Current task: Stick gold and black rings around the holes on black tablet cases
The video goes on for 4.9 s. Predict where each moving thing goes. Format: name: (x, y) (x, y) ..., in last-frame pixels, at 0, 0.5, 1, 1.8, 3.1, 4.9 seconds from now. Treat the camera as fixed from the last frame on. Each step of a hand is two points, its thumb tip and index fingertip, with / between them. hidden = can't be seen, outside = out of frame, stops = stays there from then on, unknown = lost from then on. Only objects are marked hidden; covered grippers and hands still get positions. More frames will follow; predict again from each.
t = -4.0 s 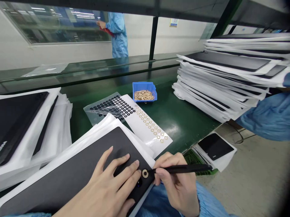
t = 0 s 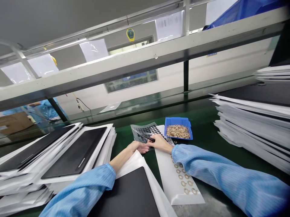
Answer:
black tweezers: (150, 139) (150, 141) (152, 135) outside outside (190, 174)
black tablet case on white foam: (127, 196) (127, 196) (127, 196) outside outside (88, 142)
clear sheet of black rings: (146, 132) (146, 132) (145, 135) (146, 138) stops
right hand: (146, 144)/(148, 143) (146, 143)/(146, 141) (147, 141)/(149, 143) outside outside (176, 172)/(183, 197)

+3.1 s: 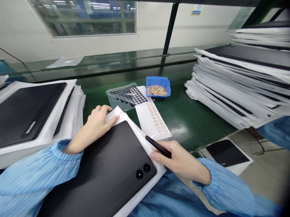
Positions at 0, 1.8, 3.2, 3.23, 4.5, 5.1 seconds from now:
black tweezers: (159, 146) (173, 117) (166, 106) (167, 110) (158, 142) (167, 151)
black tablet case on white foam: (102, 172) (37, 105) (13, 112) stops
black tablet case on white foam: hidden (91, 174) (91, 174) (91, 174) (79, 163) (80, 164)
gold ring: hidden hidden (150, 117) (149, 125) (137, 160) (139, 159)
left hand: (118, 117)/(112, 112) (37, 89)/(31, 85) (146, 123)/(151, 119) (145, 122)/(149, 118) (115, 186)/(139, 168) (128, 186)/(139, 164)
right hand: (150, 153)/(162, 160) (162, 117)/(163, 134) (158, 105)/(161, 111) (158, 109)/(160, 115) (148, 140)/(151, 148) (153, 150)/(152, 153)

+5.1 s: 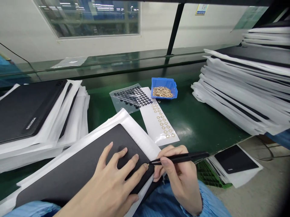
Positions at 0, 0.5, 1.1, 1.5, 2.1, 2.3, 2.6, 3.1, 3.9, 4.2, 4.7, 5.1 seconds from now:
black tweezers: (179, 159) (179, 164) (199, 96) (168, 74) (132, 109) (131, 108) (132, 97) (131, 99) (130, 99) (132, 92) (150, 153) (151, 150)
black tablet case on white foam: (86, 170) (87, 169) (93, 164) (105, 160) (109, 152) (109, 152) (109, 152) (109, 152) (109, 152) (109, 152) (96, 194) (95, 194)
gold ring: (147, 165) (146, 166) (164, 110) hidden hidden hidden hidden hidden hidden hidden hidden hidden
left hand: (135, 194)/(147, 171) (146, 196)/(146, 169) (127, 182)/(136, 159) (131, 161)/(140, 150) (116, 103)/(114, 102) (117, 102)/(116, 105) (125, 100)/(126, 102) (127, 100)/(127, 102) (128, 103)/(128, 104) (125, 105)/(124, 106) (127, 120)/(122, 116) (129, 123)/(126, 119)
right hand: (163, 157)/(163, 161) (161, 160)/(161, 164) (178, 98)/(180, 101) (163, 76)/(163, 76) (129, 112)/(131, 111) (130, 110)/(131, 108) (128, 102)/(129, 101) (126, 103)/(127, 102) (126, 103)/(126, 101) (127, 98)/(128, 98) (149, 163)/(153, 168) (149, 164)/(151, 169)

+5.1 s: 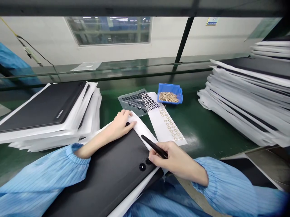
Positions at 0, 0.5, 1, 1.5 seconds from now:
black tweezers: (154, 146) (153, 149) (158, 139) (159, 133)
left hand: (136, 121)/(133, 118) (136, 122)/(134, 119) (135, 120)/(132, 117) (129, 111)/(127, 115)
right hand: (152, 158)/(153, 163) (153, 160)/(155, 163) (151, 145)/(158, 148) (152, 138)/(157, 140)

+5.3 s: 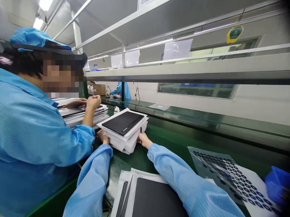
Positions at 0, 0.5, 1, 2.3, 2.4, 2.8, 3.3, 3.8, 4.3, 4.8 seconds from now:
black tweezers: hidden (147, 140) outside outside outside outside outside outside outside outside
black tablet case on white foam: hidden (124, 124) (139, 123) stops
black tablet case on white foam: (156, 200) (156, 200) (156, 200) (156, 200) (156, 200) (156, 200) outside (150, 206) (155, 208) (160, 208)
stack of tablet cases and foam sheets: hidden (122, 134) (129, 131) stops

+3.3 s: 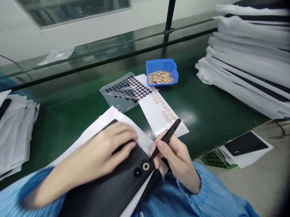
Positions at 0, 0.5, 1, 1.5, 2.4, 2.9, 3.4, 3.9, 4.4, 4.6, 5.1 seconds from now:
black tweezers: (165, 139) (166, 139) (166, 139) (170, 144) (176, 148) (182, 155) (183, 171) (167, 50) (135, 90) (125, 102) (122, 103)
black tablet case on white foam: (97, 181) (91, 168) (91, 168) (91, 167) (90, 167) (90, 167) (89, 166) (98, 160) (100, 158) (94, 148) (94, 148)
gold ring: (146, 166) (145, 165) (144, 165) (145, 165) (145, 163) (144, 164) (140, 180) hidden hidden hidden hidden
left hand: (136, 142)/(142, 139) (126, 186)/(146, 174) (134, 188)/(147, 175) (126, 182)/(148, 170) (134, 181)/(149, 169) (132, 176)/(146, 168) (132, 176)/(140, 171) (140, 167)/(136, 166) (106, 120)/(109, 122) (103, 99)/(102, 102) (103, 98)/(106, 101)
right hand: (160, 140)/(157, 148) (156, 141)/(155, 148) (157, 142)/(155, 149) (157, 149)/(156, 153) (164, 151)/(161, 150) (163, 160)/(161, 155) (165, 175)/(162, 172) (161, 54)/(163, 55) (133, 81)/(135, 82) (124, 110)/(125, 107) (124, 106)/(123, 106)

